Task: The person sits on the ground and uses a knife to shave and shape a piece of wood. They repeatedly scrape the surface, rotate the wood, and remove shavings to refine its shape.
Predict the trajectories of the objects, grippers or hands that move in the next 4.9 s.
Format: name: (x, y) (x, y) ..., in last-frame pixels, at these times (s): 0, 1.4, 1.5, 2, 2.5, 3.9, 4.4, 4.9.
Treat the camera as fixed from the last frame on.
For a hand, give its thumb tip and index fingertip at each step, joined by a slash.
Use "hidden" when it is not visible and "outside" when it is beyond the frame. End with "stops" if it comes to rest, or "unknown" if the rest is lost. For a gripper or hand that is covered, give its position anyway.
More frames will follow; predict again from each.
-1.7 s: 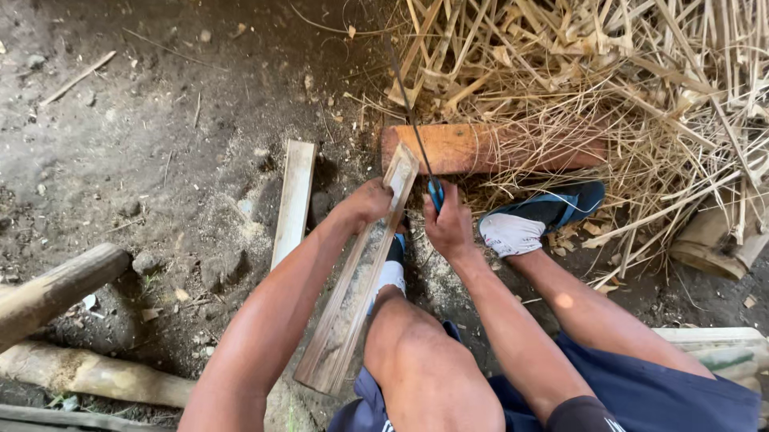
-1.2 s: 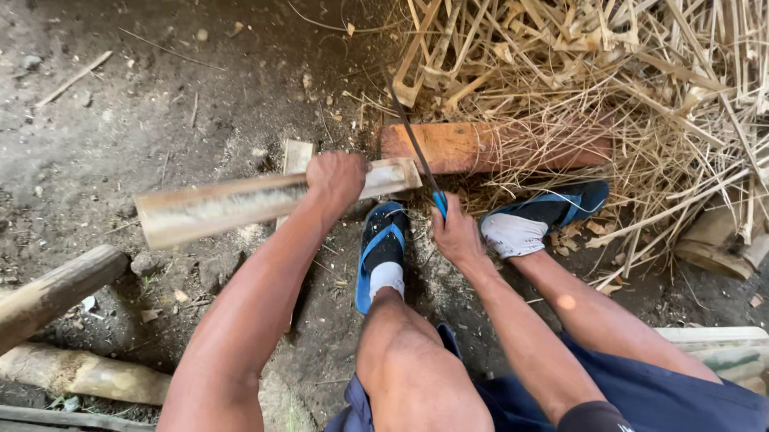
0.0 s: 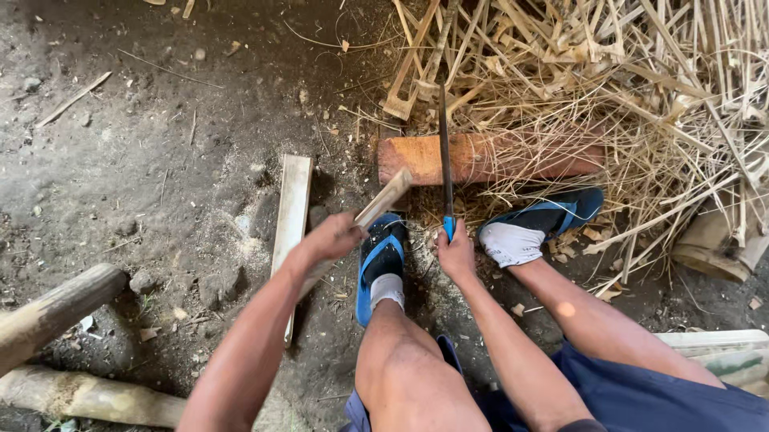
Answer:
split bamboo slat with rounded end: (358, 224) (386, 254) (391, 244) (385, 248) (382, 232) (299, 207) (286, 178) (286, 175)
machete with blue handle: (445, 150) (420, 116) (427, 107) (420, 136) (422, 133) (425, 132) (395, 137) (391, 134)
left hand: (363, 238)/(360, 221) (402, 236)/(396, 198) (399, 238)/(393, 202) (396, 243)/(392, 208) (384, 244)/(384, 203) (350, 203)/(365, 170) (342, 182)/(375, 167) (338, 183)/(375, 165)
right hand: (440, 228)/(449, 226) (428, 199)/(439, 193) (426, 198)/(437, 191) (430, 203)/(441, 200) (439, 213)/(451, 213) (447, 207)/(455, 191) (441, 197)/(453, 188) (439, 194)/(452, 187)

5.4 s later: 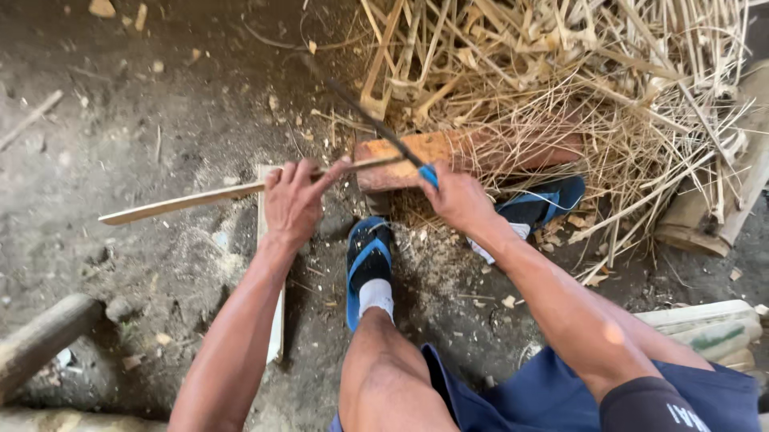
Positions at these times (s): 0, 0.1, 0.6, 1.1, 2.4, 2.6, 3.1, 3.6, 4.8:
split bamboo slat with rounded end: (252, 188) (265, 202) (275, 230) (342, 235) (363, 264) (365, 266) (344, 226) (347, 230) (294, 221)
machete with blue handle: (374, 121) (380, 116) (379, 151) (387, 148) (383, 152) (384, 125) (407, 151) (406, 145) (376, 132)
left hand: (306, 185)/(346, 164) (314, 196)/(352, 173) (323, 207)/(354, 179) (355, 229)/(352, 196) (377, 235)/(375, 230) (377, 236)/(374, 230) (371, 220)/(332, 185) (359, 259)/(325, 219) (295, 218)/(315, 196)
right hand: (425, 184)/(438, 178) (424, 193)/(434, 193) (414, 195)/(425, 190) (411, 214)/(422, 211) (399, 213)/(410, 202) (401, 215)/(413, 205) (416, 228)/(425, 224) (418, 227)/(429, 224) (428, 190)/(437, 182)

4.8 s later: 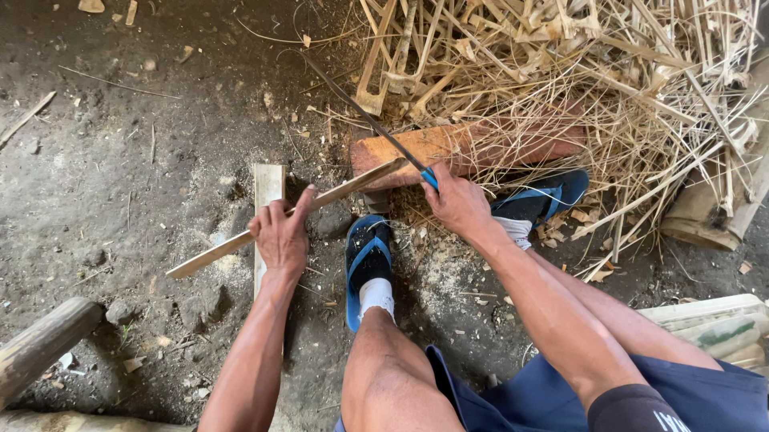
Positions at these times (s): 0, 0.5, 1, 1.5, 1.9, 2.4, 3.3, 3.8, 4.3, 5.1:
split bamboo slat with rounded end: (291, 214) (319, 208) (334, 195) (244, 121) (247, 123) (243, 124) (326, 263) (330, 263) (322, 263) (318, 255)
machete with blue handle: (373, 122) (396, 127) (409, 142) (405, 152) (390, 119) (379, 119) (402, 92) (391, 96) (395, 94) (389, 135)
left hand: (292, 211)/(312, 188) (317, 233)/(311, 186) (345, 224)/(313, 174) (319, 153)/(294, 97) (347, 165)/(329, 121) (347, 166)/(333, 124) (378, 206)/(350, 191) (379, 201)/(351, 191) (378, 202)/(348, 189) (380, 201)/(346, 181)
right hand: (426, 182)/(436, 173) (427, 201)/(437, 196) (424, 217)/(433, 200) (429, 223)/(435, 203) (424, 210)/(433, 193) (415, 197)/(423, 189) (418, 198)/(426, 186) (411, 192)/(418, 184) (414, 188)/(421, 181) (410, 197)/(419, 192)

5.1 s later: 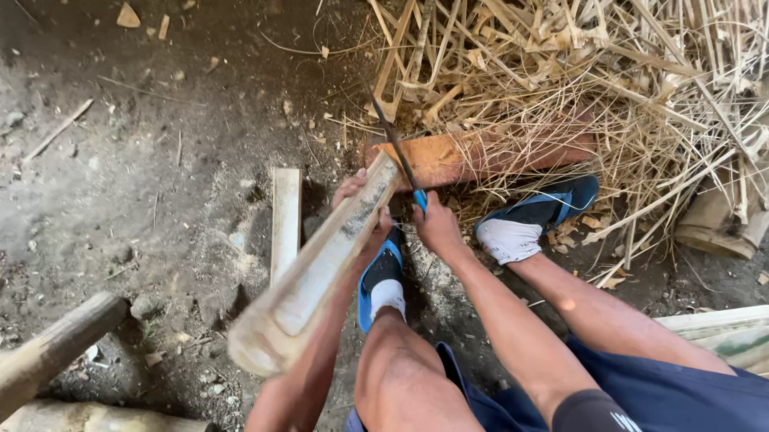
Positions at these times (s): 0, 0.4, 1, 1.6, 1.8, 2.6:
split bamboo slat with rounded end: (324, 258) (255, 184) (253, 174) (247, 163) (252, 163) (261, 176)
machete with blue handle: (395, 144) (387, 134) (372, 137) (370, 145) (373, 140) (395, 142)
left hand: (385, 206)/(353, 187) (324, 176)/(299, 172) (330, 172)/(301, 165) (328, 166)/(299, 159) (328, 163)/(303, 158) (333, 167)/(310, 162)

